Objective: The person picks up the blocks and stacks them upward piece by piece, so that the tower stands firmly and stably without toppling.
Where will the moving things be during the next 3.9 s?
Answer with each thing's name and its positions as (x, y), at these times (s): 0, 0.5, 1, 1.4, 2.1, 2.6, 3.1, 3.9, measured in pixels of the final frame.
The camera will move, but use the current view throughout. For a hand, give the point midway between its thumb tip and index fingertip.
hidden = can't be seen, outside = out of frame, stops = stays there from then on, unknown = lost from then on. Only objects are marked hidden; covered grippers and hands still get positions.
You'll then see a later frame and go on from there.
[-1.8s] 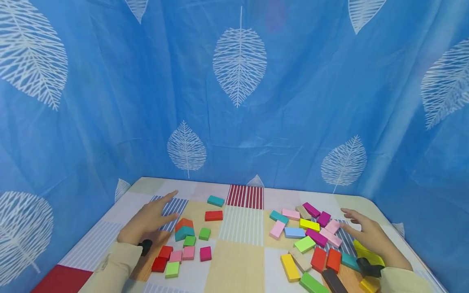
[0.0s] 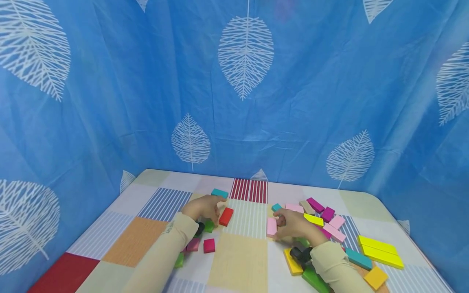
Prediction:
red rectangular block: (226, 216) (233, 225) (237, 234) stops
pink rectangular block: (272, 227) (260, 230) (249, 235) stops
teal rectangular block: (220, 193) (220, 193) (220, 193) (220, 193) (220, 193) (223, 194) (225, 202) (231, 204)
left hand: (224, 215) (232, 228) (235, 237) (235, 238) (231, 225) (222, 195) (222, 202) (231, 205)
right hand: (276, 229) (263, 234) (253, 237) (250, 237) (272, 217) (289, 215) (283, 216) (281, 217)

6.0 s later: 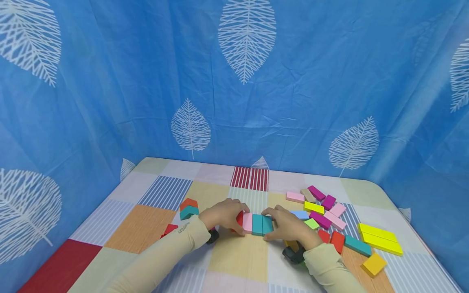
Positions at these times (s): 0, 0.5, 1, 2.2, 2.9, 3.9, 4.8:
pink rectangular block: (295, 197) (295, 197) (295, 197) (293, 198) (270, 201) (250, 206) (244, 208)
left hand: (248, 226) (248, 225) (247, 208) (236, 223) stops
right hand: (264, 229) (263, 229) (265, 224) (301, 200) (278, 204) (259, 209) (253, 212)

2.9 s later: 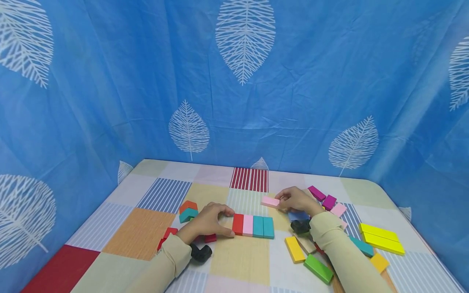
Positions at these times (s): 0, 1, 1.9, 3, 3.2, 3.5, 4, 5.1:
pink rectangular block: (271, 202) (251, 208) (244, 210) stops
light blue rectangular block: (298, 216) (298, 216) (298, 216) (298, 216) (298, 216) (294, 215) (288, 215) (263, 211)
right hand: (278, 205) (259, 210) (253, 213) (300, 214) (306, 216) (299, 217) (298, 218) (273, 215)

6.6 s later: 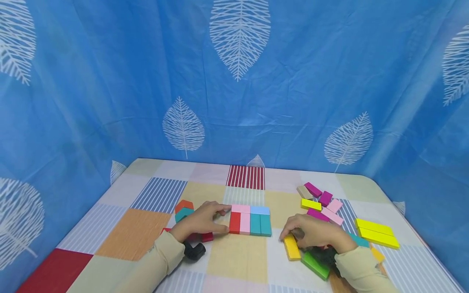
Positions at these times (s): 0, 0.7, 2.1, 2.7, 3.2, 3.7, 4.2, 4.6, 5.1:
golden yellow rectangular block: (292, 247) (262, 256) (239, 239) stops
plain wooden rectangular block: (302, 239) (302, 239) (302, 239) (302, 239) (302, 239) (302, 239) (299, 239) (288, 245) (275, 245)
right hand: (289, 248) (271, 257) (250, 246) (250, 243) (257, 240) (295, 235) (300, 240) (296, 246) (285, 250)

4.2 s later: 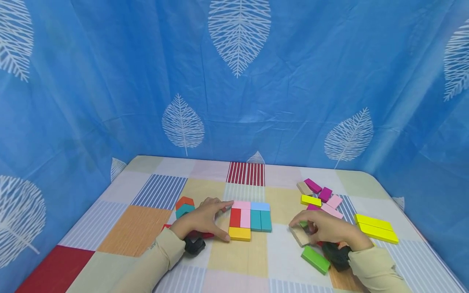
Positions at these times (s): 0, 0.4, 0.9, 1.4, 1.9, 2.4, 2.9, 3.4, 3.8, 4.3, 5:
plain wooden rectangular block: (300, 235) (289, 242) (275, 241) (263, 237) stops
light green rectangular block: (303, 223) (303, 223) (303, 223) (303, 223) (303, 223) (303, 223) (305, 220) (299, 222) (293, 223) (274, 214) (243, 216)
right hand: (300, 237) (296, 243) (286, 246) (273, 242) (272, 240) (278, 238) (309, 219) (296, 222) (297, 227) (280, 216) (248, 219)

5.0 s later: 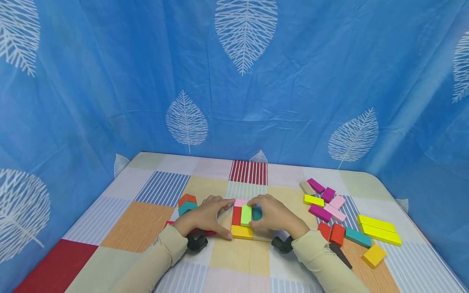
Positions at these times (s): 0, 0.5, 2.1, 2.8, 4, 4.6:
magenta rectangular block: (320, 212) (320, 212) hidden (294, 216) (266, 217) (266, 217)

